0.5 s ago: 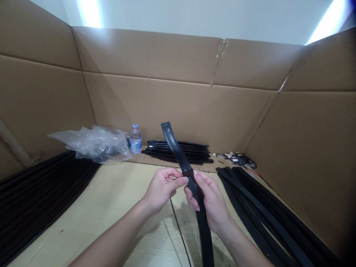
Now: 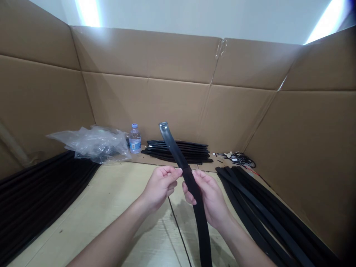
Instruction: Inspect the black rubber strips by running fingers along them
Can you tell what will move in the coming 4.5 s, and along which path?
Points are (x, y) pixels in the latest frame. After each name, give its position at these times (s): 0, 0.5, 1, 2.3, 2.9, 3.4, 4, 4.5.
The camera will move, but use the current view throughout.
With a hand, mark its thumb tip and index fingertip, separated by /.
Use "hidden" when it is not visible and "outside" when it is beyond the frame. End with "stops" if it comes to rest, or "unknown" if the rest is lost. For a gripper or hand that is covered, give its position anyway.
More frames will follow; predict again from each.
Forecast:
left hand: (181, 170)/(176, 179) (184, 172)/(177, 177) (187, 179)/(179, 183) (185, 178)/(175, 175) (186, 179)/(176, 181) (180, 171)/(172, 177) (181, 174)/(172, 181) (184, 175)/(175, 177)
right hand: (195, 171)/(189, 178) (190, 177)/(191, 179) (183, 192)/(190, 190) (182, 187)/(181, 178) (192, 172)/(187, 182) (189, 178)/(185, 175) (186, 178)/(188, 184) (184, 177)/(182, 177)

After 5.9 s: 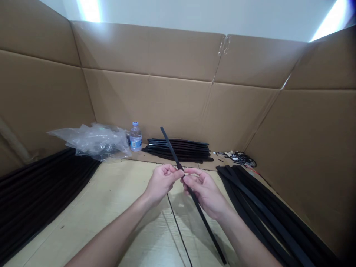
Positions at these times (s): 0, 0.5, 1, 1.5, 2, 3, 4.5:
thin dark cord: (179, 228) (180, 227) (180, 227) (180, 227) (183, 227) (183, 226) (186, 223)
right hand: (185, 179)/(185, 173) (187, 177)/(185, 182) (190, 172)/(187, 180) (181, 184)/(185, 182) (191, 171)/(186, 180) (188, 175)/(189, 183) (191, 173)/(190, 180)

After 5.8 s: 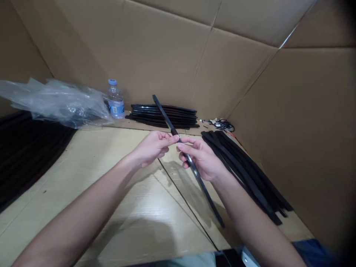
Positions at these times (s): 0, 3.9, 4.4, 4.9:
long curved black strip: (186, 155) (163, 141) (166, 146) (176, 142)
thin dark cord: (185, 199) (164, 210) (162, 180) (160, 170)
left hand: (179, 137)/(174, 145) (163, 118)/(144, 125) (164, 118)/(157, 126) (163, 120)/(160, 131)

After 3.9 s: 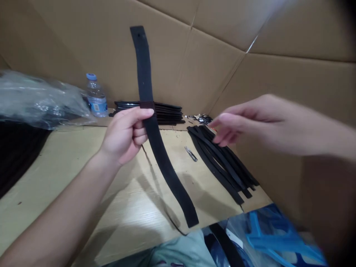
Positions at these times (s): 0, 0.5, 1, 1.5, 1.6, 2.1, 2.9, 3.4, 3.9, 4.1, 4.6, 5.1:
long curved black strip: (154, 135) (157, 139) (165, 136) (163, 136) (162, 137) (160, 138) (163, 139) (163, 138) (166, 137) (165, 137) (160, 138) (161, 139)
thin dark cord: (159, 193) (155, 169) (152, 162) (150, 161) (149, 161) (150, 161) (153, 160) (156, 160) (157, 161) (156, 161) (153, 162) (153, 163)
left hand: (153, 114)/(135, 121) (153, 114)/(146, 122) (152, 116)/(149, 127) (155, 122)/(149, 128) (152, 121)/(144, 128) (156, 131)/(154, 128) (156, 132)/(156, 130) (157, 131)/(158, 132) (161, 123)/(160, 128) (159, 120)/(156, 128) (158, 126)/(153, 129) (154, 127)/(157, 131)

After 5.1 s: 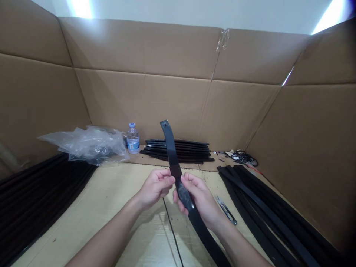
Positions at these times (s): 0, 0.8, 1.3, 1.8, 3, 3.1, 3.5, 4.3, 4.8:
long curved black strip: (184, 194) (183, 218) (181, 224) (183, 225) (182, 227) (181, 227) (181, 224) stops
thin dark cord: (172, 229) (169, 253) (170, 253) (169, 251) (171, 257) (171, 257) (167, 254) (166, 255) (167, 257)
left hand: (176, 178)/(179, 179) (175, 202)/(173, 210) (177, 218)/(177, 213) (176, 215)/(178, 211) (176, 212)/(176, 220) (176, 212)/(174, 221) (171, 208)/(171, 221) (175, 209)/(170, 215) (177, 216)/(173, 216)
right hand: (181, 177)/(181, 186) (185, 216)/(180, 210) (179, 233)/(176, 223) (186, 216)/(182, 229) (185, 220)/(177, 235) (184, 222)/(178, 235) (181, 227)/(178, 234) (178, 230)/(176, 226) (181, 226)/(178, 229)

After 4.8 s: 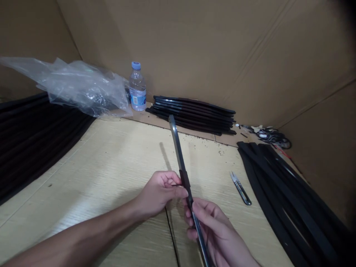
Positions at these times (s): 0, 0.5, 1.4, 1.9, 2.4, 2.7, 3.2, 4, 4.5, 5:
long curved black strip: (190, 202) (194, 204) (190, 205) (196, 215) (199, 210) (198, 193) (196, 196) (206, 209) (210, 208) (205, 216)
thin dark cord: (172, 236) (173, 239) (171, 242) (173, 258) (175, 247) (176, 231) (182, 249) outside outside outside
left hand: (189, 193)/(182, 189) (190, 196)/(186, 195) (191, 199)/(187, 196) (192, 207)/(190, 200) (187, 176)/(177, 174) (184, 159)/(174, 158) (187, 164)/(180, 164) (196, 183)/(189, 181) (195, 174)/(186, 175) (191, 173)/(179, 175)
right hand: (193, 205)/(187, 205) (188, 209)/(191, 209) (192, 210)/(189, 208) (192, 224)/(198, 220) (203, 192)/(200, 195) (192, 171)/(192, 172) (190, 180)/(190, 175) (200, 178)/(192, 183) (209, 177)/(203, 179) (196, 196)/(191, 196)

